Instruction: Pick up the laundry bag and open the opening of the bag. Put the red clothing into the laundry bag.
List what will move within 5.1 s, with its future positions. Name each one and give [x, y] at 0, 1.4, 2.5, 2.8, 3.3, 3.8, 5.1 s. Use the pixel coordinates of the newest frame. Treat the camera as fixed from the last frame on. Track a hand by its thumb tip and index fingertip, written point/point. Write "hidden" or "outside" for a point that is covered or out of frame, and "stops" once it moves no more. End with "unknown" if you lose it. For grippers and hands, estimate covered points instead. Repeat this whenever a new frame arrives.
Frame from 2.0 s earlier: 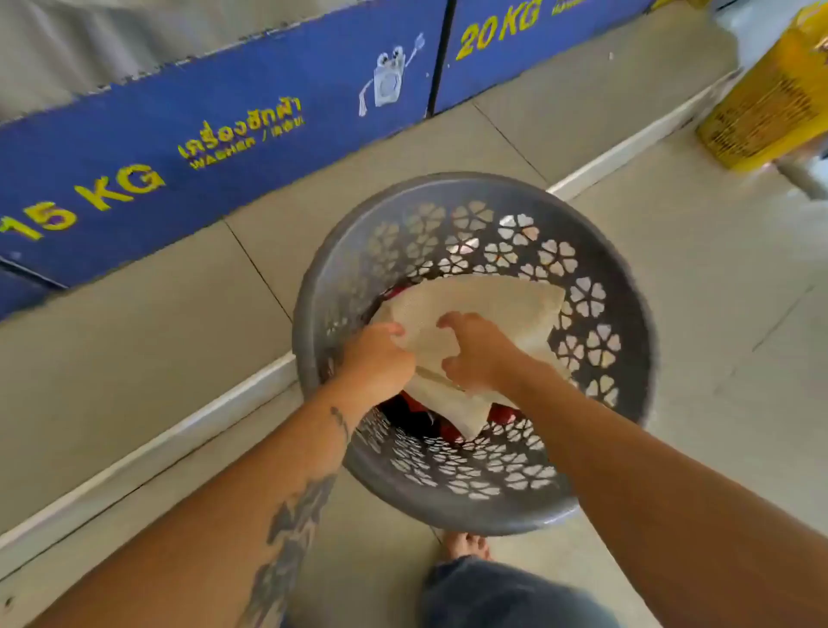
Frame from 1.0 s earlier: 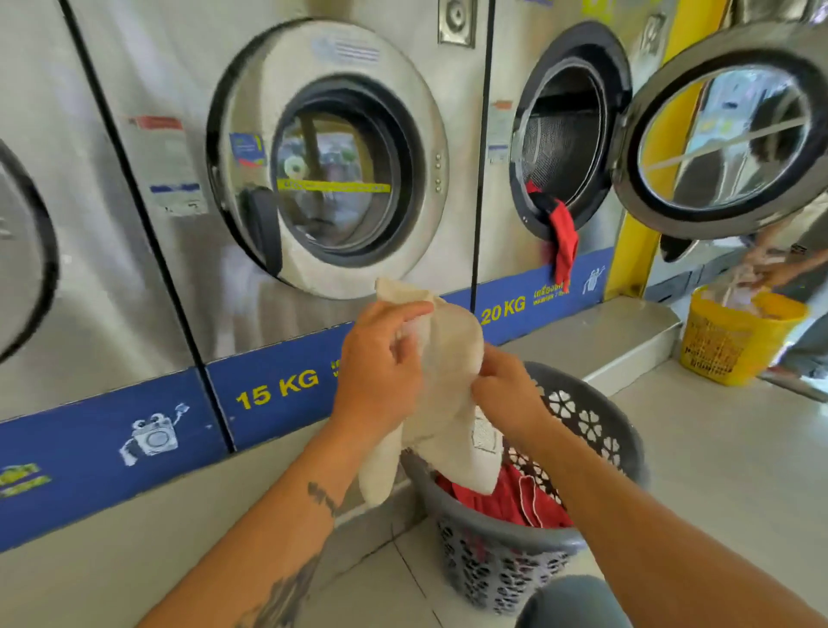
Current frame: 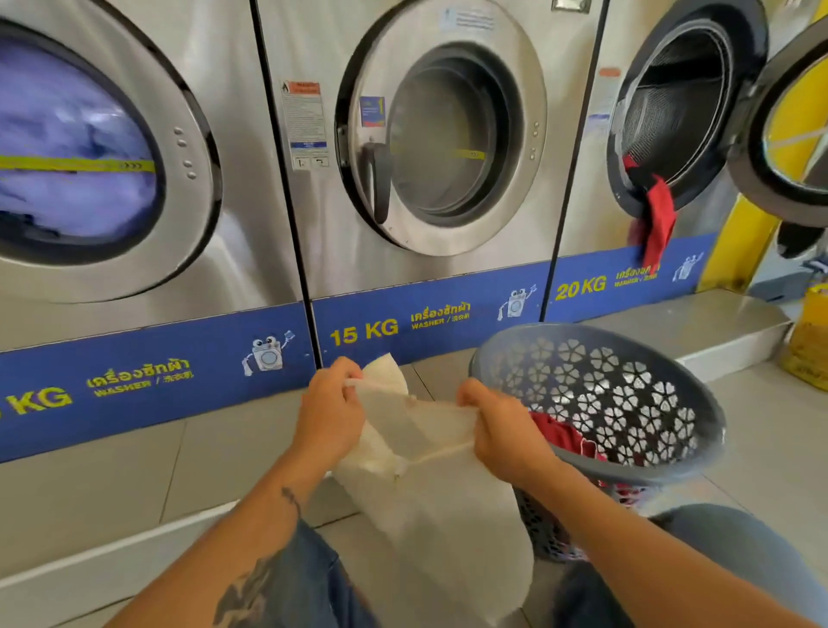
white mesh laundry bag: [433, 486] [431, 393] [420, 400] [416, 390] [412, 404] [424, 410] [406, 400]
red garment with white trim: [563, 438] [543, 427] [479, 383] [474, 407] [445, 382] [468, 396] [429, 381]
left hand: [342, 385]/[365, 383] [412, 330]/[420, 323] [423, 328]/[434, 327] [439, 327]/[447, 335] [423, 330]/[439, 319] [409, 339]/[429, 340] [420, 331]/[433, 324]
right hand: [487, 427]/[460, 407] [509, 395]/[503, 384] [489, 355]/[475, 344] [502, 410]/[495, 406] [450, 387]/[434, 366] [481, 397]/[483, 381] [428, 396]/[438, 361]

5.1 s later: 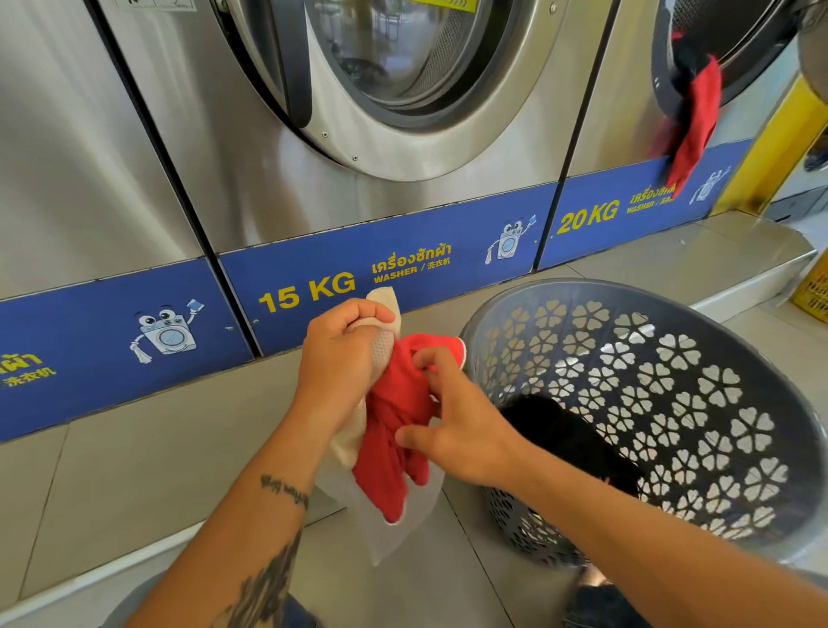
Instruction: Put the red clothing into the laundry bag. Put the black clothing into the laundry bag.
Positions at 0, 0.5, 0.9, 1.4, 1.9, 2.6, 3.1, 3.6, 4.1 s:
white mesh laundry bag: [356, 453] [356, 469] [372, 476] [391, 490] [423, 471] [416, 453] [370, 466] [357, 443] [377, 478]
red garment with white trim: [395, 421] [379, 450] [386, 442] [391, 461] [429, 446] [420, 435] hidden hidden hidden
black garment: [569, 440] [569, 440] [569, 440] [569, 440] [544, 443] [547, 432] [458, 432] [425, 429] [439, 411]
left hand: [378, 325]/[399, 317] [351, 336]/[378, 328] [345, 346]/[373, 333] [353, 361]/[380, 342] [396, 362]/[412, 343] [387, 335]/[402, 317] [390, 324]/[408, 303] [376, 318]/[384, 293] [377, 327]/[399, 302]
right hand: [395, 436]/[408, 372] [383, 445]/[394, 438] [414, 463]/[408, 440] [445, 404]/[411, 385] [524, 474]/[506, 405] [542, 392]/[545, 387] [447, 388]/[432, 359] [418, 425]/[410, 358] [469, 377]/[480, 353]

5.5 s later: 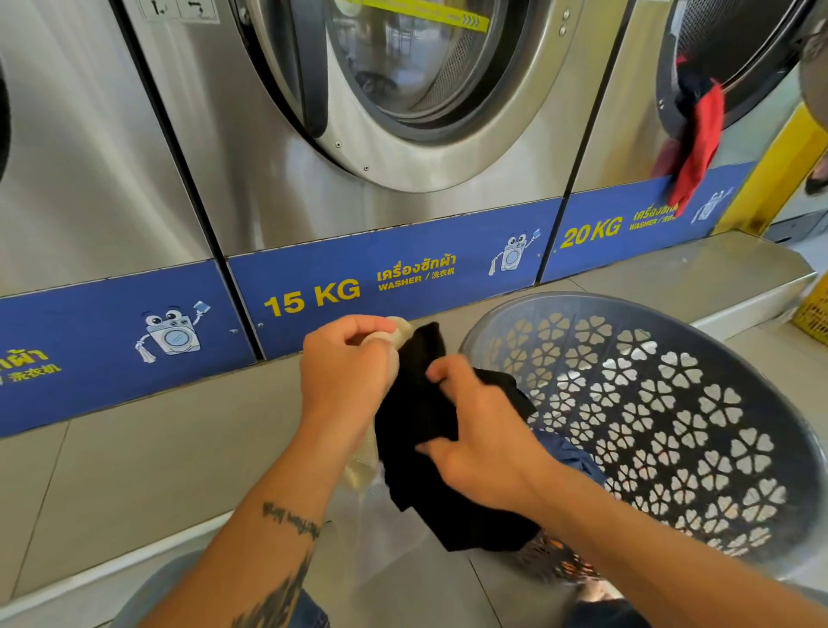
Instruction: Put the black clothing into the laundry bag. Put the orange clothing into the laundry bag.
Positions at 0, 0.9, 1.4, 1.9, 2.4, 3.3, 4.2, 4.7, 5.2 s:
white mesh laundry bag: [369, 473] [373, 490] [385, 471] [381, 510] [356, 536] [368, 531] [422, 542] [425, 489] [416, 489]
black garment: [433, 447] [448, 463] [419, 533] [415, 477] [387, 474] [398, 486] [445, 507] [438, 474] [430, 464]
orange garment: [586, 509] [586, 509] [586, 509] [586, 509] [586, 509] [586, 509] [586, 509] [562, 520] [567, 507]
left hand: [384, 343]/[404, 326] [374, 343]/[406, 356] [418, 359]/[449, 369] [374, 407]/[402, 399] [332, 445]/[365, 429] [343, 441]/[381, 427] [386, 413]/[410, 390] [391, 393]/[406, 373] [380, 386]/[400, 367]
right hand: [420, 444]/[422, 378] [471, 423]/[457, 395] [393, 481]/[385, 454] [437, 538]/[389, 456] [365, 517]/[362, 527] [394, 537]/[389, 505] [552, 464]/[531, 398] [516, 519]/[492, 465] [516, 490]/[503, 488]

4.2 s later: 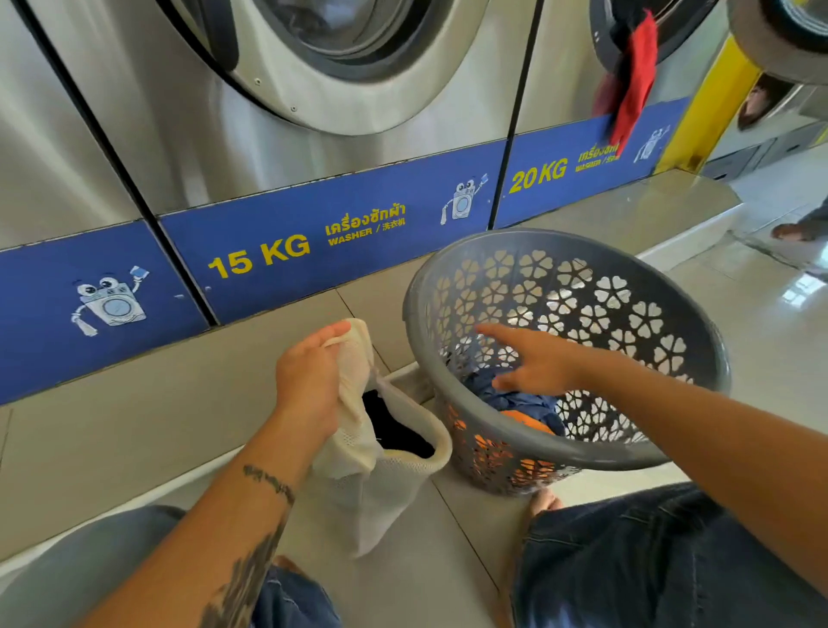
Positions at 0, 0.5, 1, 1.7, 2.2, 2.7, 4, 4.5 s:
white mesh laundry bag: [375, 460] [378, 418] [370, 418] [333, 406] [322, 420] [329, 414] [360, 470] [373, 469]
black garment: [395, 427] [391, 404] [382, 395] hidden hidden hidden hidden hidden
orange garment: [520, 427] [515, 441] [517, 427] [387, 348] [368, 378] [365, 381] [361, 427] [369, 425]
left hand: [333, 350]/[353, 325] [341, 335]/[354, 314] [329, 329]/[347, 309] [321, 261]/[346, 238] [290, 275]/[318, 252] [334, 288]/[357, 270] [317, 384]/[349, 366] [321, 367]/[354, 346]
right hand: [494, 382]/[475, 328] [473, 442]/[451, 401] [470, 416]/[459, 415] [383, 364]/[379, 339] [395, 391]/[360, 325] [369, 404]/[340, 362] [350, 469]/[365, 425] [381, 460]/[364, 429]

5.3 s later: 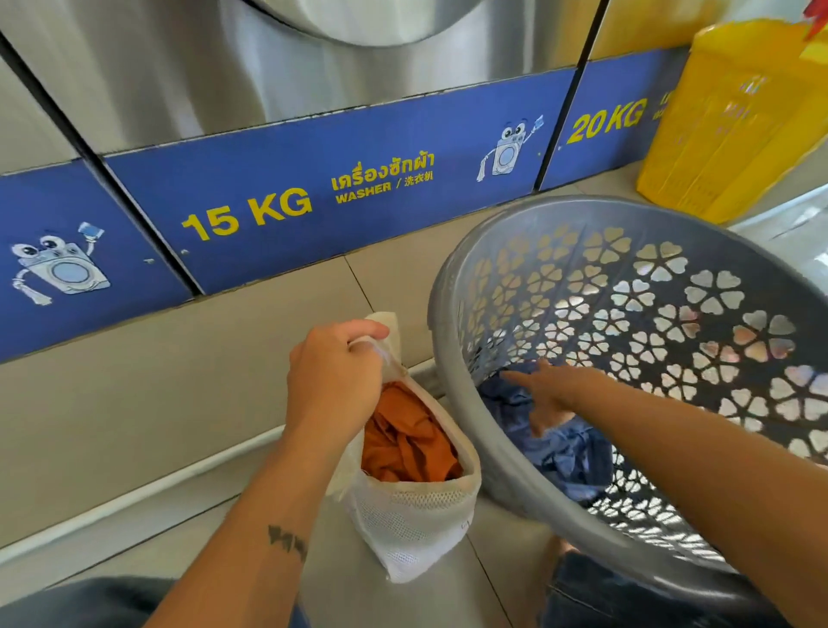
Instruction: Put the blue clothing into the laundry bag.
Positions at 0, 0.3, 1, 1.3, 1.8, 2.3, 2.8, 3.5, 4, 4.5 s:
white mesh laundry bag: [408, 479] [389, 450] [385, 520] [338, 559] [262, 619] [268, 585] [288, 556] [333, 550] [333, 557] [316, 578]
orange garment: [408, 440] [390, 426] [396, 476] [356, 514] hidden hidden hidden hidden hidden hidden
blue garment: [554, 438] [544, 414] [563, 455] hidden [233, 563] [144, 603] [200, 529] [221, 578] [237, 579] [207, 617]
left hand: [349, 341]/[380, 322] [344, 344]/[377, 333] [325, 377]/[370, 353] [309, 381]/[344, 375] [217, 416]/[258, 396] [197, 415]/[242, 393] [211, 417]/[258, 405] [215, 438]/[265, 422] [226, 451]/[267, 444] [235, 462]/[261, 465]
right hand: [532, 436]/[502, 365] [520, 445]/[501, 394] [566, 359]/[554, 334] [461, 407]/[468, 365] [234, 538]/[228, 486] [315, 462]/[305, 423] [248, 531]/[249, 473] [364, 493]/[373, 460] [373, 512]/[378, 484] [335, 500]/[313, 482]

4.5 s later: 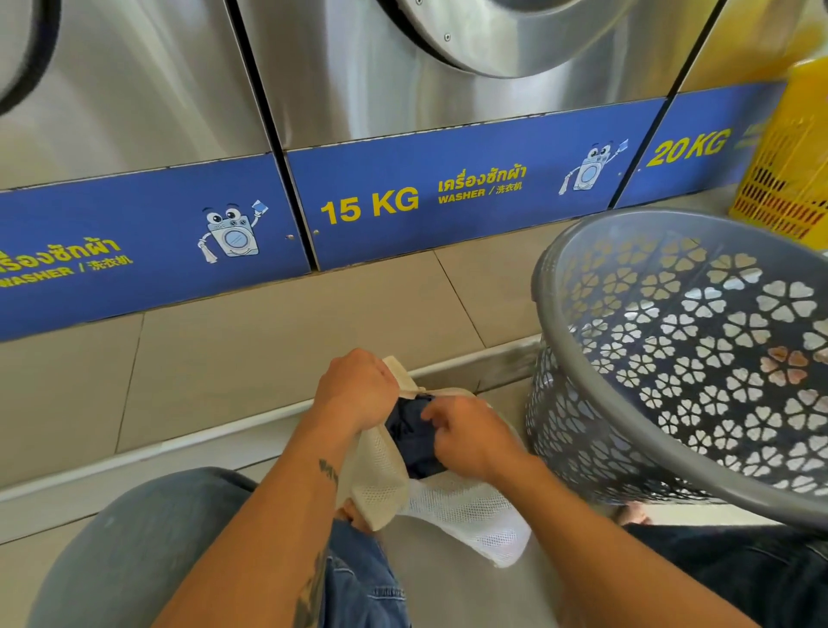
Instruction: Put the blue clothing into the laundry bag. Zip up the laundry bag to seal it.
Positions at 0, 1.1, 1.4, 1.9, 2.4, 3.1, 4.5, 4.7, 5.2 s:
white mesh laundry bag: [427, 482] [452, 512] [459, 513] [445, 509] [431, 475] [432, 467] [445, 460] [444, 455] [442, 450]
blue garment: [414, 438] [427, 484] [425, 489] [422, 492] hidden hidden hidden hidden hidden
left hand: [378, 381]/[391, 390] [426, 425]/[442, 425] [417, 404]/[428, 409] [423, 416]/[442, 420] [400, 397]/[414, 395] [422, 405]/[440, 406] [453, 431]/[457, 446] [442, 427]/[452, 440] [436, 427]/[447, 442]
right hand: [441, 429]/[420, 416] [447, 415]/[442, 419] [452, 418]/[447, 423] [447, 403]/[438, 407] [469, 415]/[462, 421] [464, 424]/[456, 427] [462, 456]/[460, 456] [459, 464]/[456, 459] [461, 467]/[454, 458]

